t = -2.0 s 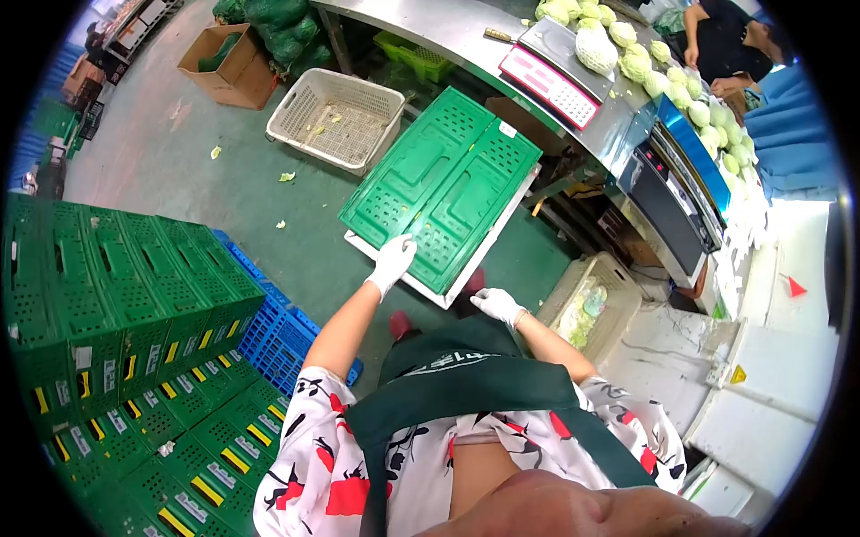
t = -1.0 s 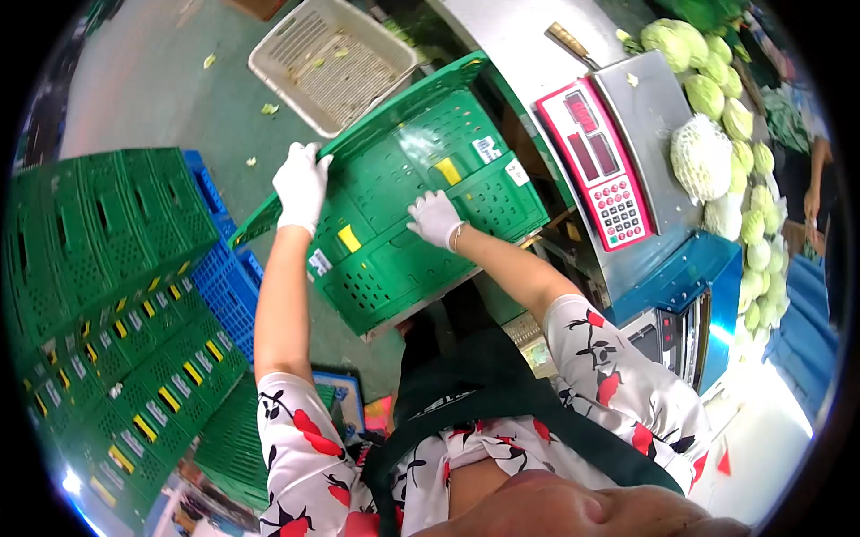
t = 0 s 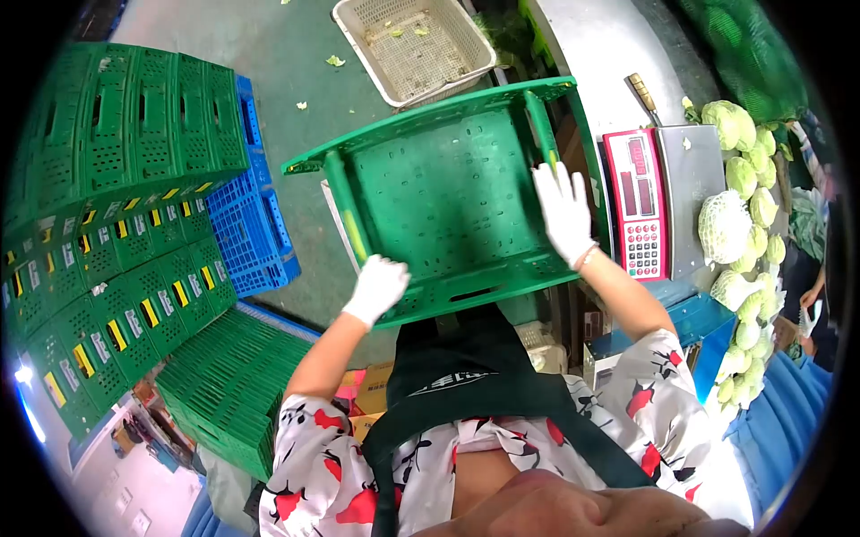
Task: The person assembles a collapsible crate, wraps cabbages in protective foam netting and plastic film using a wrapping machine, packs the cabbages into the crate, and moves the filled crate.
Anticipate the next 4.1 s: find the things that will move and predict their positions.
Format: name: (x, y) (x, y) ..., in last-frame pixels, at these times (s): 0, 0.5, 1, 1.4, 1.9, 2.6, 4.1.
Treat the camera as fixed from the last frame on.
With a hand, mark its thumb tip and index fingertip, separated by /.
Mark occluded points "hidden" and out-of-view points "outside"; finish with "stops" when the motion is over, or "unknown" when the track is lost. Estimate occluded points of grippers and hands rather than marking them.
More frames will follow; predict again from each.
green collapsible crate: (443, 201) (463, 187) (480, 171) stops
single cabbage in foam net: (724, 227) (711, 210) (675, 235) (705, 352) (707, 339) (707, 339) (639, 358)
left hand: (399, 277)/(390, 280) (387, 280)/(391, 269) (478, 276)/(487, 270) (657, 331)/(665, 325) (682, 310)/(700, 297) (721, 355)/(739, 327) (638, 339)/(650, 338)
right hand: (559, 197)/(553, 166) (701, 184)/(731, 198) (693, 239)/(684, 224) (716, 358)/(714, 343) (687, 386)/(691, 391) (698, 406)/(706, 397) (638, 392)/(631, 393)

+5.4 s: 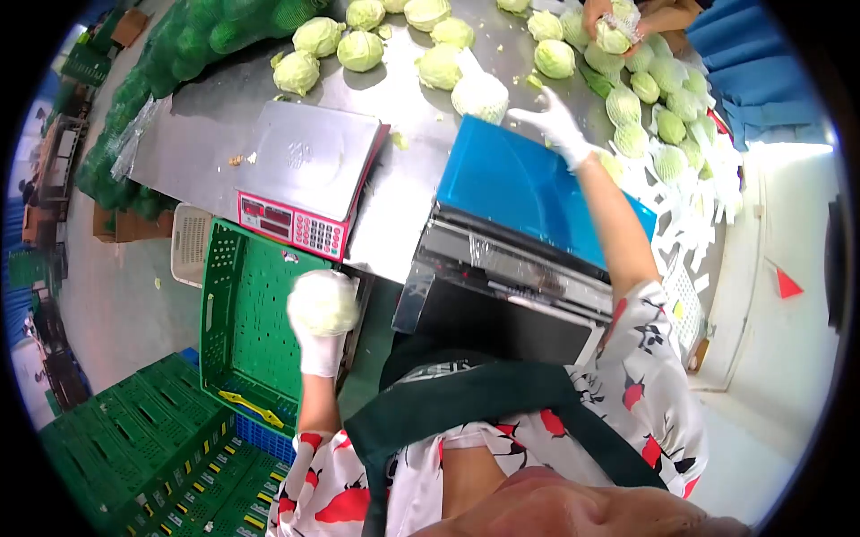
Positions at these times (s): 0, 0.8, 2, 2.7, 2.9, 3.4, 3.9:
single cabbage in foam net: (322, 303) (311, 270) stops
single cabbage in foam net: (480, 97) (472, 94) (578, 225) (584, 218) (585, 232) (521, 340) (514, 339)
left hand: (297, 294)/(319, 276) (292, 229)/(295, 218) (473, 257)/(467, 216) (567, 249)/(589, 176) (588, 255)/(581, 217) (520, 336)/(513, 349) (459, 342)/(471, 326)
right hand: (512, 116)/(542, 89) (472, 78)/(470, 82) (603, 294)/(622, 289) (591, 262)/(619, 203) (609, 260)/(608, 230) (554, 343)/(531, 355) (552, 369)/(548, 373)

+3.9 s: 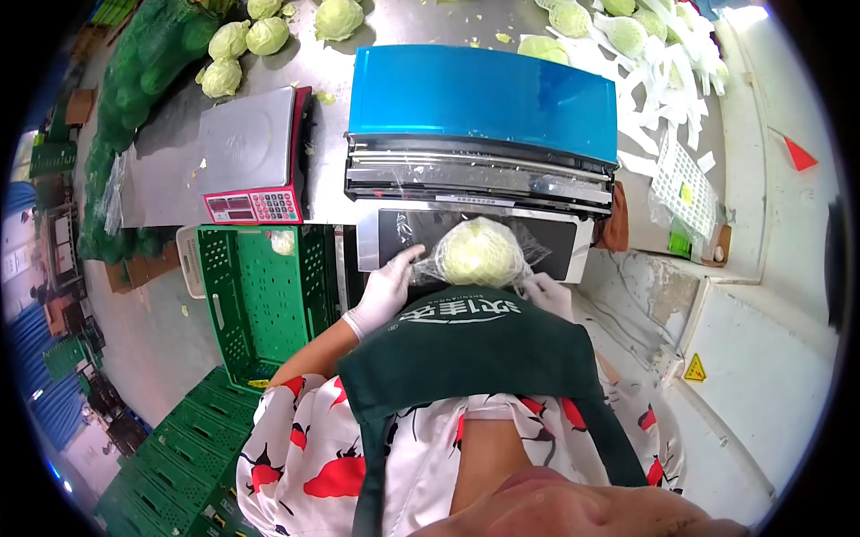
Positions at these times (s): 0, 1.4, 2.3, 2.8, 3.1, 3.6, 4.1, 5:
single cabbage in foam net: (480, 252) (439, 271) hidden hidden hidden hidden hidden hidden
pair of cabbages in foam net: (566, 12) (566, 12) (558, 2) (559, 4) outside (503, 108) (504, 115) (498, 107)
left hand: (410, 267)/(419, 247) (427, 283)/(431, 238) outside outside outside (470, 143)/(430, 81) (414, 166)/(400, 130) (462, 102)/(445, 67)
right hand: (529, 278)/(527, 283) (470, 220)/(467, 190) (551, 14)/(572, 19) (560, 17)/(590, 22) (579, 27)/outside (543, 141)/(557, 66) (566, 177)/(573, 167) (548, 118)/(552, 95)

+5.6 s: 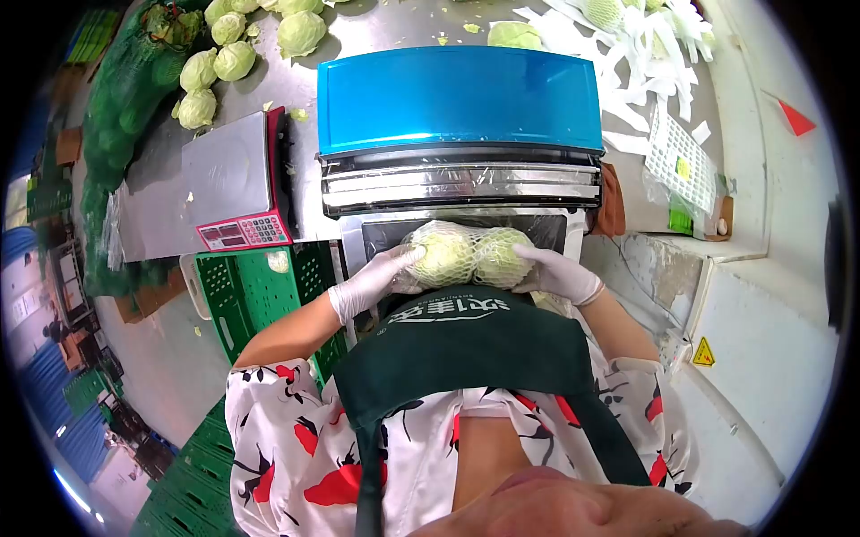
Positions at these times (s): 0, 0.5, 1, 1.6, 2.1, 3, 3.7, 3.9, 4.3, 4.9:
pair of cabbages in foam net: (470, 256) (467, 249) (470, 291) (312, 291) (278, 300) hidden (278, 295) stops
pair of cabbages in foam net: outside outside outside outside outside outside (478, 98) (477, 97) (476, 108) (476, 108)
left hand: (420, 248)/(426, 250) (378, 242)/(383, 215) (405, 261)/(417, 265) (228, 338)/(256, 280) (252, 298)/(267, 285) outside (459, 136)/(399, 84) (458, 134)/(391, 83) (365, 193)/(323, 156) (371, 222)/(384, 213)
right hand: (520, 244)/(500, 254) (553, 256)/(542, 270) (491, 289)/(486, 279) (334, 265)/(318, 276) (391, 124)/(383, 123) outside (512, 102)/(546, 71) (504, 120)/(547, 80) (569, 172)/(607, 161) (593, 202)/(582, 195)

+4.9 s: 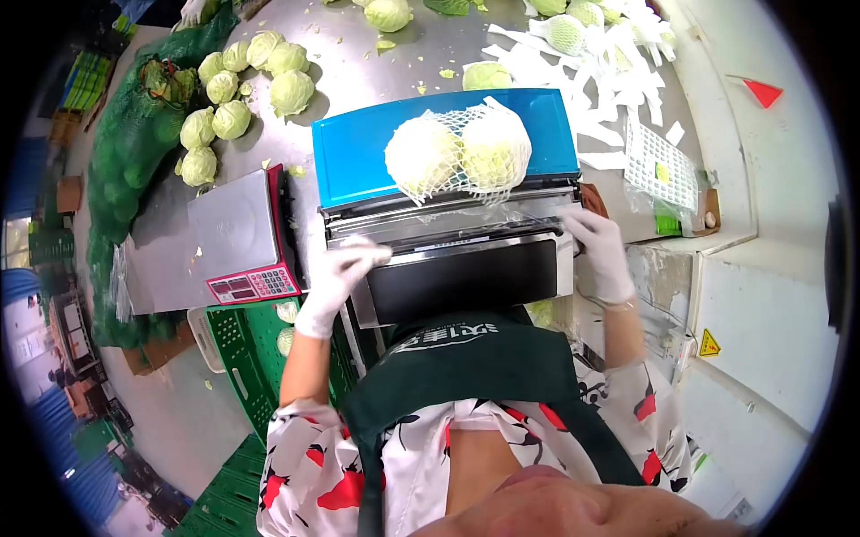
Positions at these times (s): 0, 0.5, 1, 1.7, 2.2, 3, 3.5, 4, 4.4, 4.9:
pair of cabbages in foam net: (458, 153) (457, 136) (474, 210) (471, 280) (477, 320) (445, 348) (261, 388) (305, 367) (291, 363) (291, 363)
bare green cabbage: (486, 77) (486, 77) (486, 77) (486, 77) (486, 77) (486, 77) (486, 77) (486, 77) (486, 77) (431, 73)
left hand: (378, 262)/(388, 254) (419, 184)/(397, 103) (411, 228)/(417, 208) (406, 321)/(404, 289) (417, 334)/(423, 337) (353, 342)/(394, 329) (242, 410)/(245, 384) (283, 373)/(296, 363) (227, 266)/(206, 260) (394, 93)/(382, 71)
right hand: (569, 221)/(559, 217) (504, 169)/(500, 94) (531, 217)/(519, 201) (532, 297)/(526, 284) (527, 316)/(527, 314) (480, 304)/(453, 302) (309, 395)/(294, 357) (338, 339)/(341, 317) (498, 66)/(511, 65) (442, 26)/(450, 45)

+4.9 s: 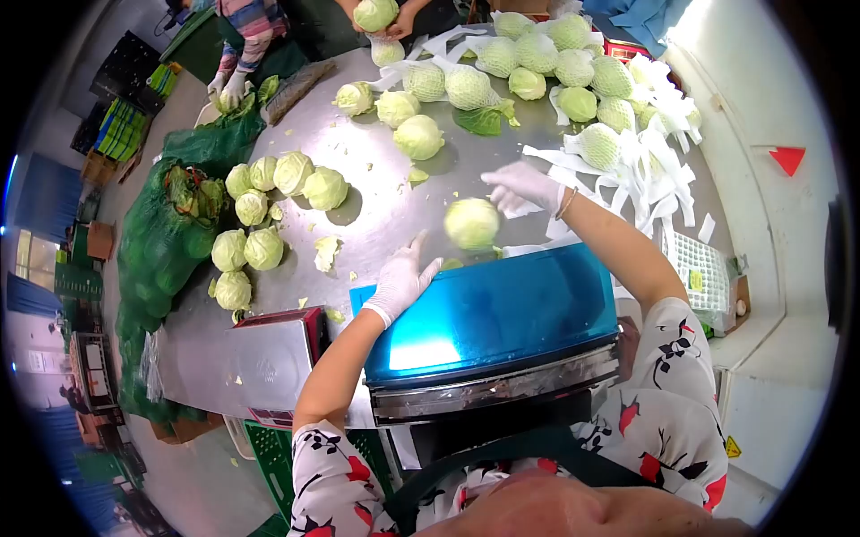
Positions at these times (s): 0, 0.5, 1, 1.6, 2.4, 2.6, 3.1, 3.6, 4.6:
bare green cabbage: (472, 223) (356, 201) stops
single cabbage in foam net: (468, 87) (465, 85) (470, 94) (441, 263) (275, 372) (275, 372) (429, 333) (487, 328) (482, 322)
left hand: (437, 262)/(423, 232) (440, 260)/(422, 228) (439, 257)/(429, 237) (412, 274)/(417, 244) (259, 393)/(234, 405) (264, 389)/(252, 387) (430, 375)/(378, 339) (402, 409)/(361, 390) (478, 380)/(452, 302)
right hand: (484, 178)/(491, 194) (464, 88)/(484, 66) (467, 80)/(472, 74) (460, 230)/(442, 245) (318, 352)/(324, 336) (286, 338)/(293, 317) (432, 347)/(439, 311) (581, 362)/(611, 343) (501, 374)/(493, 297)

